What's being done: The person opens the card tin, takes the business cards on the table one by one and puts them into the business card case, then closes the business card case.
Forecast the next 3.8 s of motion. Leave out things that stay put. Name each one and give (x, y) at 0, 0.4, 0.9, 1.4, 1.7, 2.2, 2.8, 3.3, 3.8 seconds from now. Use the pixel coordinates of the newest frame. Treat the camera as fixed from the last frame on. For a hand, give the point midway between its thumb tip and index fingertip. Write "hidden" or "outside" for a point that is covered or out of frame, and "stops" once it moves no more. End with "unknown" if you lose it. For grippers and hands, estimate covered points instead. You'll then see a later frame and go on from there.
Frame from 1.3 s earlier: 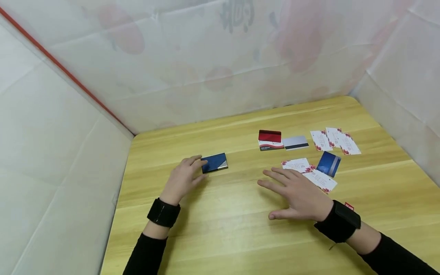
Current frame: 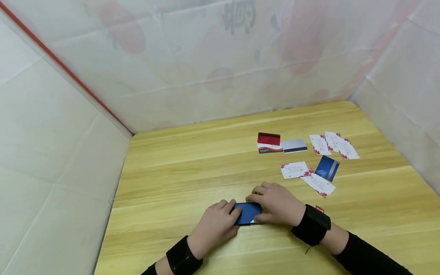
blue and silver business card case: (248, 213) (248, 214) (248, 215) (246, 218) (245, 216) (244, 214) (244, 212) (240, 198) (240, 197)
left hand: (243, 219) (241, 221) (241, 221) (237, 215) (238, 203) (233, 191) (237, 203) (233, 200) (233, 200)
right hand: (253, 213) (252, 218) (252, 220) (252, 220) (250, 215) (253, 219) (253, 216) (249, 201) (256, 197)

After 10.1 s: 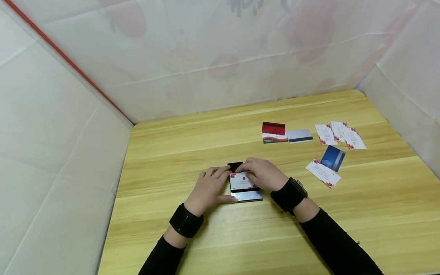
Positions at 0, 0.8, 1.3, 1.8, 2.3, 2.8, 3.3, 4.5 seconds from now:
white business card with pink flowers: (244, 181) (243, 187) (243, 187) (242, 188) (242, 191) (241, 191) (246, 189) (246, 189)
gray and white business card with red wave: (275, 138) (275, 138) (275, 138) (275, 138) (275, 138) (275, 138) (275, 138) (267, 161)
right hand: (245, 174) (246, 184) (246, 185) (246, 188) (244, 192) (243, 186) (267, 154) (270, 164)

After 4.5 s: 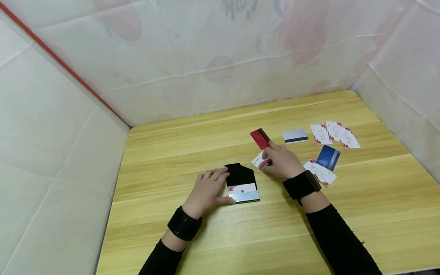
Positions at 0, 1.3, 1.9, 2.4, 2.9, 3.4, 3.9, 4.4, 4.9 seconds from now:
gray and white business card with red wave: (262, 160) (268, 166) (271, 165) (262, 155) (261, 153) (260, 154) (265, 159) (261, 163) (252, 168)
right hand: (267, 165) (274, 164) (274, 158) (270, 150) (268, 143) (267, 144) (264, 147) (261, 155) (255, 160)

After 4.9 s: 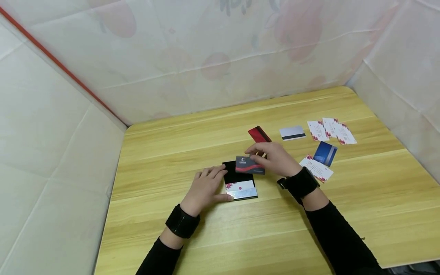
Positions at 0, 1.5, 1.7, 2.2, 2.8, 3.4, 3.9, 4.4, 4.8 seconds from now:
gray and white business card with red wave: (250, 165) (239, 188) stops
red VIP card with magnetic stripe: (259, 135) (259, 135) (259, 135) (259, 135) (259, 135) (260, 138) (257, 157) (257, 160) (255, 162)
right hand: (252, 157) (243, 186) (244, 187) (244, 186) (243, 178) (255, 160) (261, 165) (261, 163) (260, 162)

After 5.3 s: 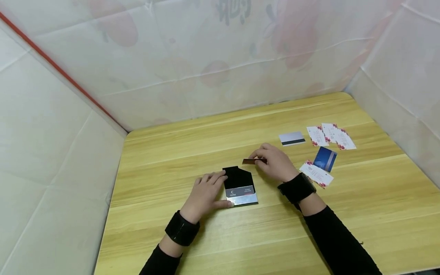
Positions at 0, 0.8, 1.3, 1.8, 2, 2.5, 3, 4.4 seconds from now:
red VIP card with magnetic stripe: (253, 161) (246, 155) (247, 156) (246, 160) (247, 163) (246, 167) (238, 181) (239, 190)
right hand: (257, 162) (255, 155) (255, 149) (254, 155) (254, 158) (251, 161) (241, 173) (240, 184)

